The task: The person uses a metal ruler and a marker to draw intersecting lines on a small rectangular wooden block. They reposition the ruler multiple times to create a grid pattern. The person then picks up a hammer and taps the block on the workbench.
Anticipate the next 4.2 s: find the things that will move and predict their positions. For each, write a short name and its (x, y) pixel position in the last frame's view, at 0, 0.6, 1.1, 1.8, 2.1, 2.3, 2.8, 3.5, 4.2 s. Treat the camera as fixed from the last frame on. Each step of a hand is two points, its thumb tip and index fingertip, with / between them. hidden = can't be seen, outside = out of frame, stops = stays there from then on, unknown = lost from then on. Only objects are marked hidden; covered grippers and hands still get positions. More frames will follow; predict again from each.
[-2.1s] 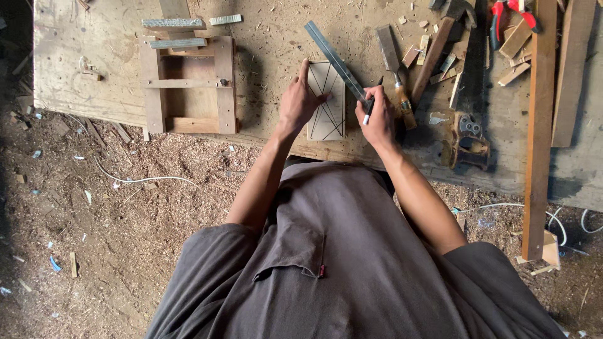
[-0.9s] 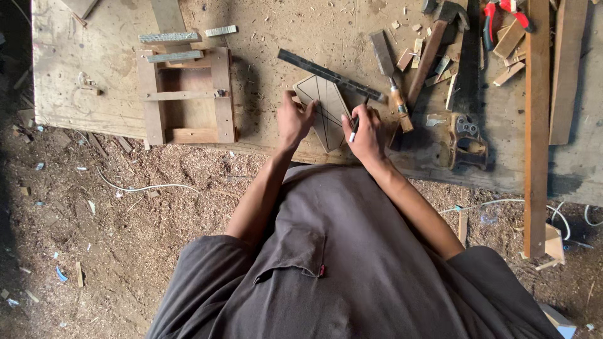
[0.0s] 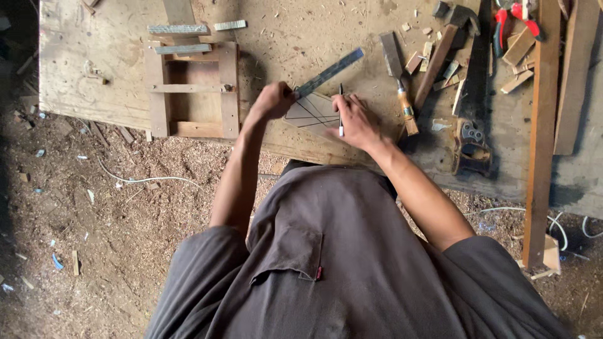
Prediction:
metal ruler: (318, 80) (295, 52) (299, 50) (298, 59) stops
black marker with white end: (341, 110) (343, 53) (338, 63) (337, 63) (339, 63) (339, 63) (340, 63) (327, 44) (325, 46)
small rectangular wooden block with drawn lines: (320, 116) (327, 44) (331, 37) stops
left hand: (299, 92)/(292, 96) (304, 75)/(301, 85) (311, 84)/(299, 37) (310, 95)/(301, 43) (308, 97)/(302, 40) (311, 95)/(297, 36) stops
right hand: (326, 130)/(337, 105) (342, 52)/(338, 40) (324, 82)/(328, 44) (323, 85)/(328, 43) (322, 84)/(329, 43) (324, 84)/(330, 44) (322, 74)/(331, 43) (314, 46)/(314, 45) (312, 48)/(311, 47)

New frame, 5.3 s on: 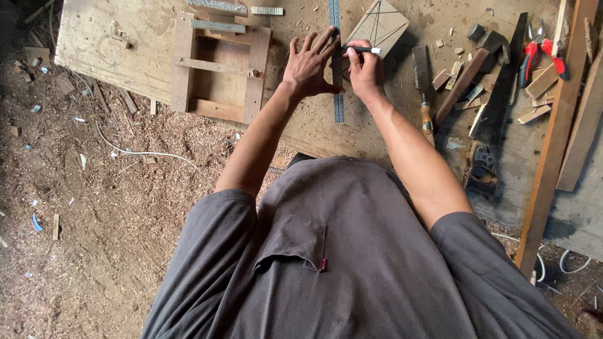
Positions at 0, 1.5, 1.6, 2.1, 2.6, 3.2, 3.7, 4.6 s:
metal ruler: (336, 59) (336, 61) (335, 62) (337, 59) (337, 58) (337, 59) (336, 59) (318, 66)
black marker with white end: (362, 49) (356, 60) (355, 66) (357, 75) (361, 71) (354, 39) (372, 44) (398, 53)
small rectangular wooden block with drawn lines: (373, 42) (373, 42) (373, 42) (373, 42) (373, 42) (373, 42) (370, 46) (358, 69)
left hand: (340, 96)/(337, 36) (338, 95)/(338, 36) (338, 95)/(338, 35) (340, 95)/(337, 34) (338, 93)/(334, 36) (337, 93)/(335, 38) (337, 94)/(329, 38) (328, 89)/(322, 81)
right hand: (349, 48)/(348, 46) (345, 58)/(347, 56) (345, 64)/(347, 62) (345, 74)/(348, 74) (349, 71)/(350, 72) (346, 41)/(346, 42) (385, 60)/(364, 24) (381, 47)/(396, 49)

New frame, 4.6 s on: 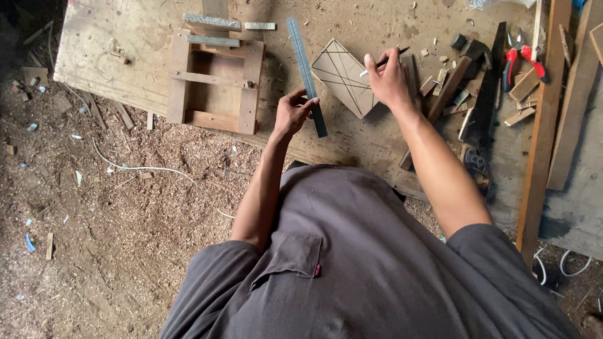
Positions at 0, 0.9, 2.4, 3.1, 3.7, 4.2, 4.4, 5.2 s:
metal ruler: (307, 77) (333, 96) (316, 82) stops
black marker with white end: (384, 61) (380, 90) (365, 97) (369, 89) (368, 89) (370, 88) (369, 88) (339, 56)
left hand: (318, 99)/(312, 92) (335, 118)/(334, 110) (316, 102)/(320, 37) (313, 99)/(319, 35) (317, 97)/(315, 34) (323, 101)/(312, 35) stops
right hand: (367, 57)/(382, 57) (377, 92)/(379, 87) (347, 124)/(362, 77) (356, 119)/(368, 70) (357, 119)/(368, 70) (358, 117)/(369, 68) (358, 117)/(369, 69) (325, 55)/(325, 54)

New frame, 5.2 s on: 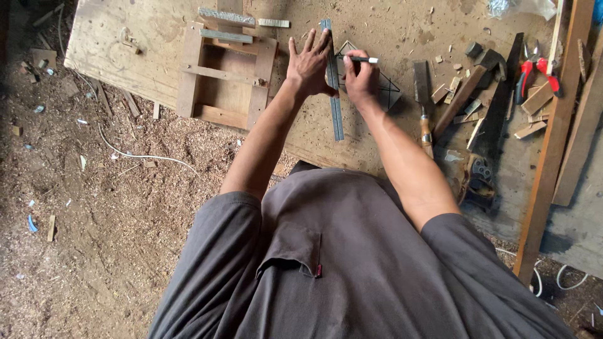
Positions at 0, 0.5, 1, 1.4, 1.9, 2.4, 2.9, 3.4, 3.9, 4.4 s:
black marker with white end: (360, 58) (355, 60) (353, 65) (358, 81) (361, 84) (354, 81) (348, 47) (351, 47) (354, 83) (356, 79)
right hand: (346, 56)/(346, 55) (340, 56)/(343, 53) (341, 62)/(342, 61) (344, 80)/(346, 80) (349, 84)/(348, 89) (342, 81)/(345, 84) (338, 47)/(339, 54) (339, 49)/(341, 54) (343, 84)/(345, 90) (344, 80)/(346, 83)

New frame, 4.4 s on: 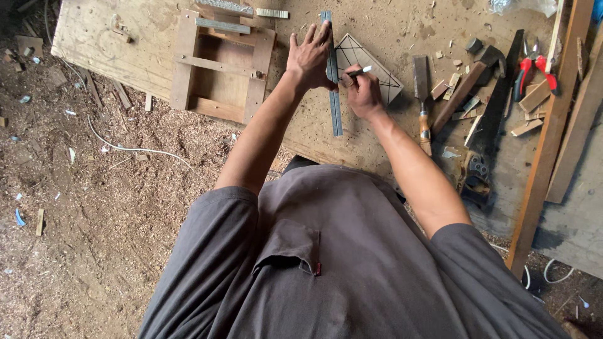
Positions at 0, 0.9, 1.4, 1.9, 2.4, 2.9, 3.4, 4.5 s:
metal ruler: (332, 73) (333, 75) (334, 78) (322, 91) (331, 103) (321, 100) (324, 101) (329, 101)
black marker with white end: (356, 73) (356, 37) (394, 104) (385, 115) (365, 118) (356, 109) (362, 94) (383, 81)
small rectangular wooden block with drawn lines: (365, 74) (365, 74) (366, 89) (360, 101) (359, 92) (350, 97) (350, 91) (355, 99)
left hand: (336, 96)/(331, 28) (336, 96)/(332, 31) (338, 100)/(311, 64) (322, 99)/(321, 101) (332, 115)/(332, 113) (328, 130)/(315, 90) (335, 145)/(324, 72) (343, 141)/(325, 74)
right hand: (344, 73)/(345, 77) (345, 36)/(342, 39) (362, 118)/(394, 86) (360, 135)/(381, 97) (345, 129)/(365, 112) (347, 110)/(348, 81) (345, 108)/(364, 65) (345, 96)/(381, 71)

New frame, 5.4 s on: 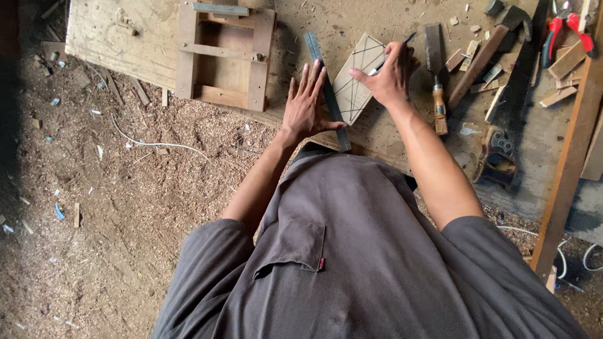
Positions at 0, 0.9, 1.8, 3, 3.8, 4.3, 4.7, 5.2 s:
metal ruler: (328, 91) (332, 82) (333, 82) (334, 82) (334, 80) (335, 81) (344, 76) (317, 45)
black marker with white end: (391, 56) (406, 53) (403, 53) (401, 51) (389, 61) (379, 61) (386, 90) (371, 115)
small rectangular wooden block with drawn lines: (359, 79) (368, 75) (369, 76) (367, 76) (368, 74) (365, 82) (371, 100) (353, 115)
left hand: (345, 129)/(321, 65) (343, 126)/(329, 56) (343, 127)/(329, 56) (335, 129)/(335, 57) (336, 128)/(335, 57) (336, 123)/(328, 60) (327, 111)/(322, 97) (302, 84)/(305, 78)
right hand: (350, 73)/(385, 51) (361, 67)/(400, 46) (363, 69)/(405, 37) (364, 68)/(402, 36) (379, 54)/(369, 52) (356, 85)/(371, 48) (364, 95)/(395, 70) (344, 141)/(370, 108)

